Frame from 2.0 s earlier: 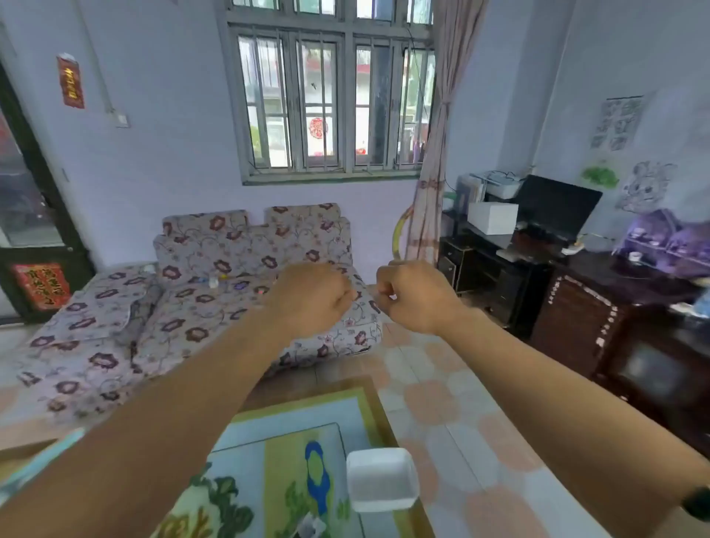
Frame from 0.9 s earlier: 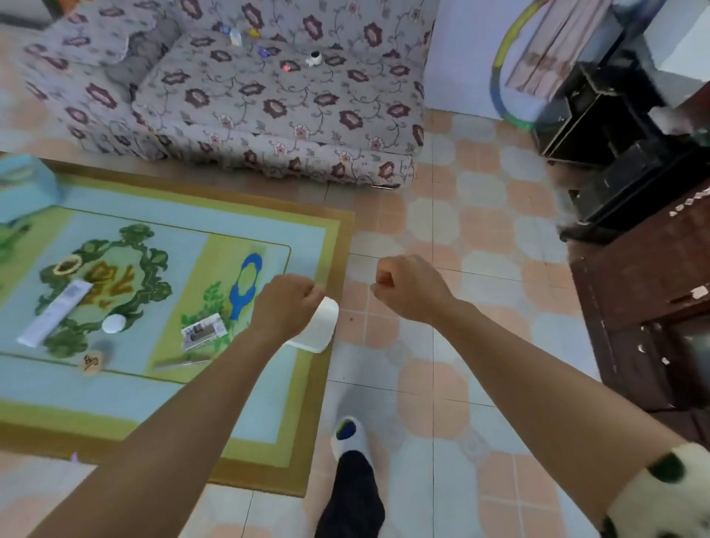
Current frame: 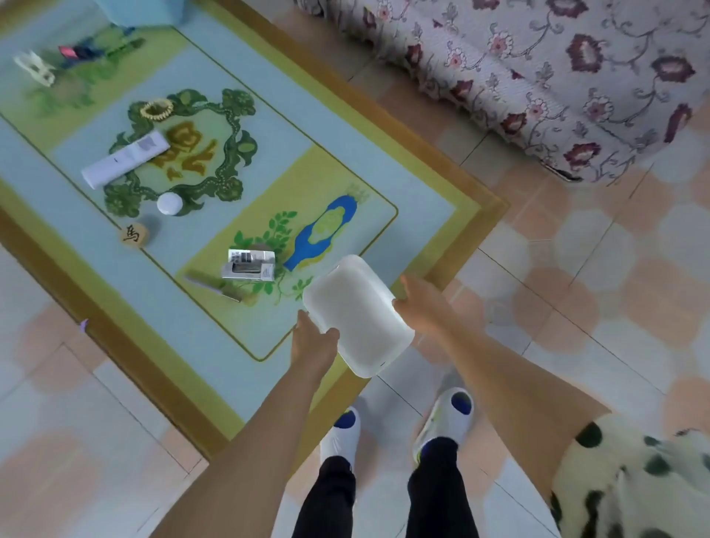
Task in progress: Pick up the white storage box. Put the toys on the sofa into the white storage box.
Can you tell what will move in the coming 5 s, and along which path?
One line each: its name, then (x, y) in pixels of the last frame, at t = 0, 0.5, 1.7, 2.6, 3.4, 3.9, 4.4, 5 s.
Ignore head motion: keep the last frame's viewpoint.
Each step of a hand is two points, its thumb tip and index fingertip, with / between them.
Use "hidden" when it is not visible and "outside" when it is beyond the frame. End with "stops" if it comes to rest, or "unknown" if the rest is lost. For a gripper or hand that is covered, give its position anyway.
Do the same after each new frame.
white storage box: (357, 315) (389, 278) outside outside outside outside outside outside
left hand: (332, 331)/(300, 309) (388, 281)/(369, 264) outside outside outside outside outside outside
right hand: (399, 298)/(403, 287) (451, 268)/(438, 270) outside outside outside outside outside outside

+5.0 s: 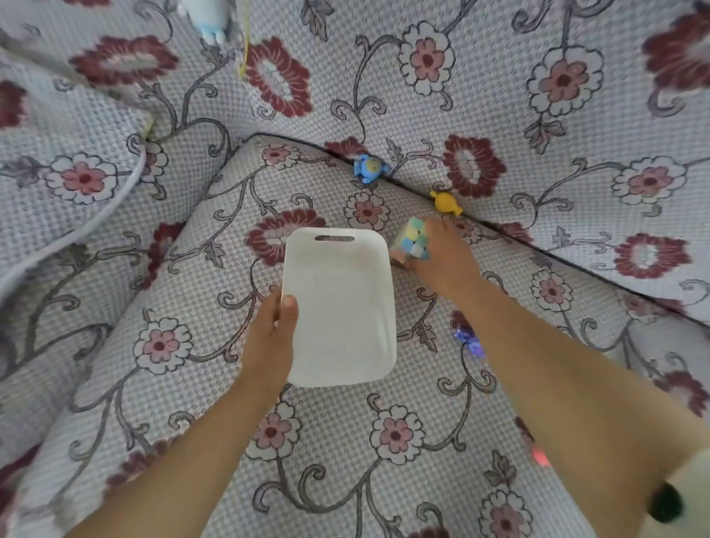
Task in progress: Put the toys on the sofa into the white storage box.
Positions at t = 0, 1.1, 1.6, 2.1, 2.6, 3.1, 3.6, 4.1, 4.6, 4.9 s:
white storage box: (338, 307) (608, 398) (643, 416) (651, 410) (628, 414) (475, 355) (397, 345) (406, 337) (418, 321) (419, 301)
pastel puzzle cube: (414, 240) (429, 289) (429, 289) (429, 289) (429, 289) (429, 289) hidden hidden hidden hidden
white astronaut toy with black visor: hidden hidden (641, 413) (698, 386) (649, 320) (580, 225) (394, 207) (376, 230) (383, 215) (386, 206)
left hand: (288, 294)/(298, 282) (579, 371)/(544, 349) (609, 393)/(598, 380) (620, 387)/(600, 366) (587, 367)/(579, 342) (405, 301)/(436, 287) (337, 266)/(366, 260) (349, 279)/(373, 282) (360, 272)/(375, 263) (357, 259)/(375, 248)
right hand: (404, 256)/(425, 225) (653, 362)/(671, 317) (647, 421)/(657, 405) (684, 391)/outside (641, 346)/(665, 278) (561, 266)/(592, 189) (384, 234)/(409, 159) (371, 268)/(394, 201) (373, 262)/(413, 194) (396, 238)/(419, 180)

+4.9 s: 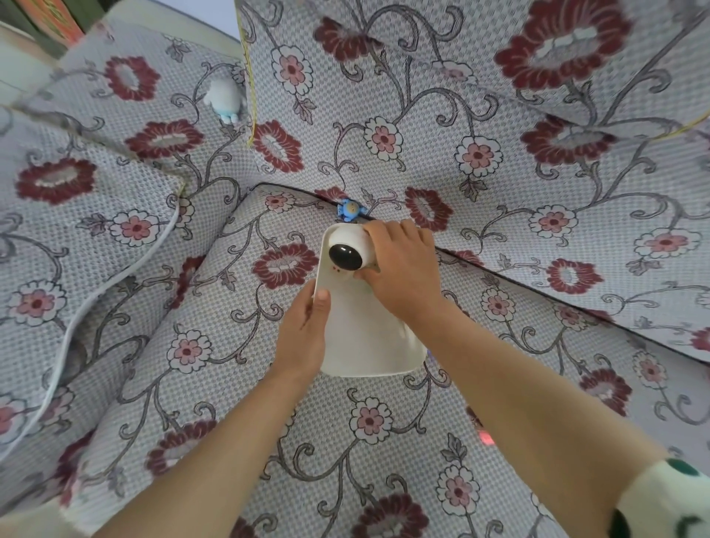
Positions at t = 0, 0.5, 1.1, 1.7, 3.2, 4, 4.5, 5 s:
white storage box: (366, 313) (360, 302) (368, 298) (366, 294) (389, 351) (413, 347) (433, 357) (449, 373)
pastel puzzle cube: hidden (371, 261) (377, 253) (194, 158) stops
white astronaut toy with black visor: (349, 249) (129, 143) stops
purple pony figure: (442, 349) (442, 349) (442, 349) (425, 340) (387, 333) (410, 327) (224, 203) (224, 203)
small coral-pink toy: (486, 438) (486, 438) (486, 438) (486, 438) (486, 438) (486, 438) (483, 425) (480, 414)
left hand: (324, 287)/(339, 279) (318, 277)/(331, 272) (324, 278)/(338, 276) (325, 284)/(339, 283) (348, 330)/(361, 328) (373, 325)/(372, 320) (398, 338)/(397, 332) (414, 354)/(420, 356)
right hand: (356, 271)/(370, 232) (359, 285)/(367, 215) (370, 273)/(388, 219) (424, 340)/(429, 315) (402, 366)/(400, 345) (449, 346)/(449, 322) (486, 428)/(490, 396) (493, 414)/(491, 400)

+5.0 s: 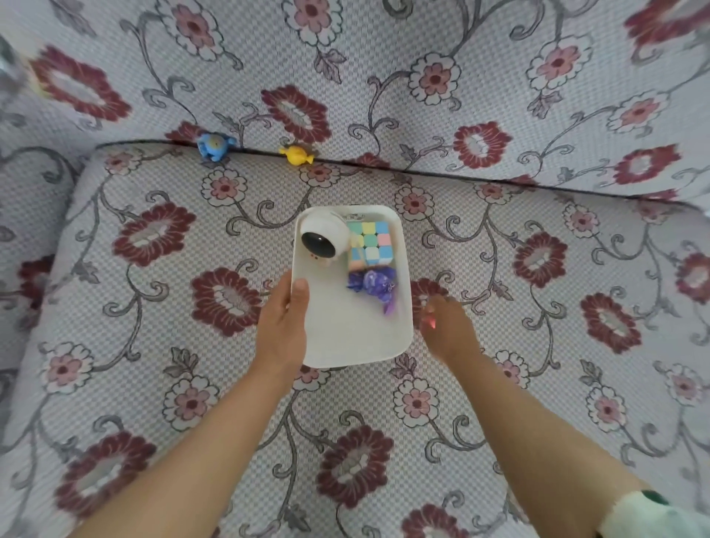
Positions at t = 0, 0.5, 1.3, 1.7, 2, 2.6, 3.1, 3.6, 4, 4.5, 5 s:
white storage box: (352, 287) (278, 265) outside outside outside outside outside outside outside (17, 200) (102, 193)
small coral-pink toy: (429, 322) (302, 244) outside stops
white bear toy: outside outside outside outside outside outside outside outside (13, 202) (118, 211) (118, 211)
left hand: (301, 279)/(316, 280) (222, 253)/(251, 255) outside outside outside outside outside outside outside outside (29, 180)/(77, 190)
right hand: (430, 316)/(427, 303) (256, 239)/(262, 236) outside outside outside outside outside outside outside (157, 144)/(125, 114) (212, 153)/(210, 133)

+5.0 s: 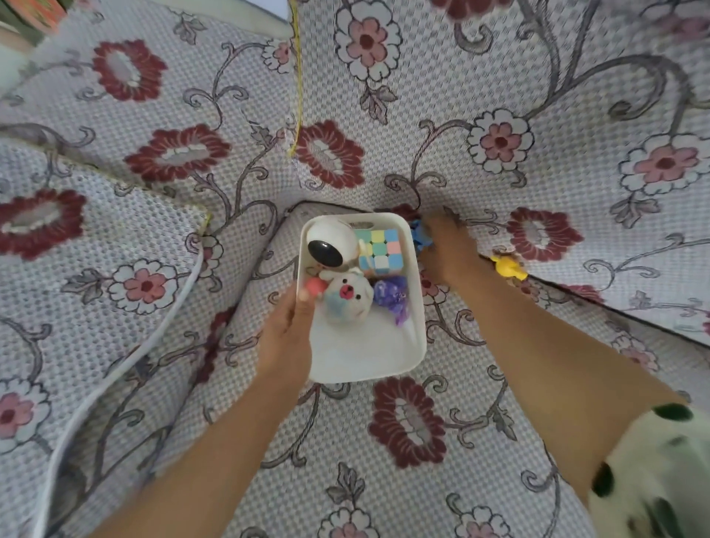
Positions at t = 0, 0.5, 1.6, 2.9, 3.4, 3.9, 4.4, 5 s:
white storage box: (361, 298) (363, 292) (435, 295) (387, 294) (240, 306) outside hidden hidden
small blue figure: (420, 235) (423, 247) (472, 320) (420, 322) stops
small yellow toy: (509, 267) (509, 267) hidden (498, 274) (287, 374) outside hidden hidden
left hand: (310, 278)/(325, 279) (310, 276)/(324, 274) (379, 278)/(398, 280) (319, 282)/(345, 279) (119, 304)/(183, 290) outside unknown
right hand: (427, 248)/(427, 225) (425, 252)/(430, 237) (481, 302)/(488, 283) (498, 255)/(490, 251) (272, 397)/(303, 335) outside unknown

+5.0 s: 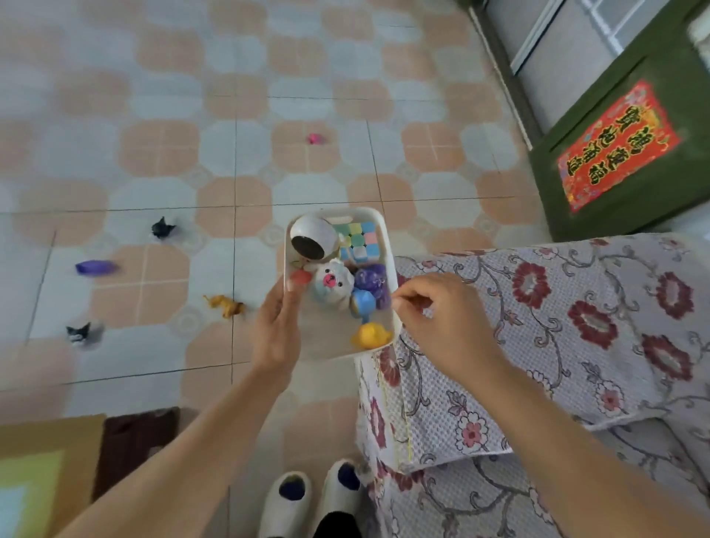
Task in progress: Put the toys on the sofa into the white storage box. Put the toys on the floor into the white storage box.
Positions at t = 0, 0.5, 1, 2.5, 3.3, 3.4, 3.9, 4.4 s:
white storage box: (341, 284) (194, 255) (99, 229) (155, 223) (177, 138) (177, 136) (159, 106) (137, 87)
orange lion figure: (225, 305) (225, 305) (225, 305) (151, 197) (172, 160) (170, 153) (161, 123) (161, 123)
left hand: (299, 271)/(315, 273) (143, 265)/(169, 269) (61, 236)/(87, 236) (129, 232)/(145, 228) (146, 150)/(164, 152) (148, 150)/(167, 151) (126, 113)/(145, 117) (104, 86)/(122, 91)
right hand: (397, 300)/(396, 306) (248, 248)/(238, 245) (171, 222)/(164, 223) (152, 211)/(159, 199) (166, 159)/(173, 148) (161, 150)/(172, 144) (158, 67)/(172, 74) (153, 64)/(161, 72)

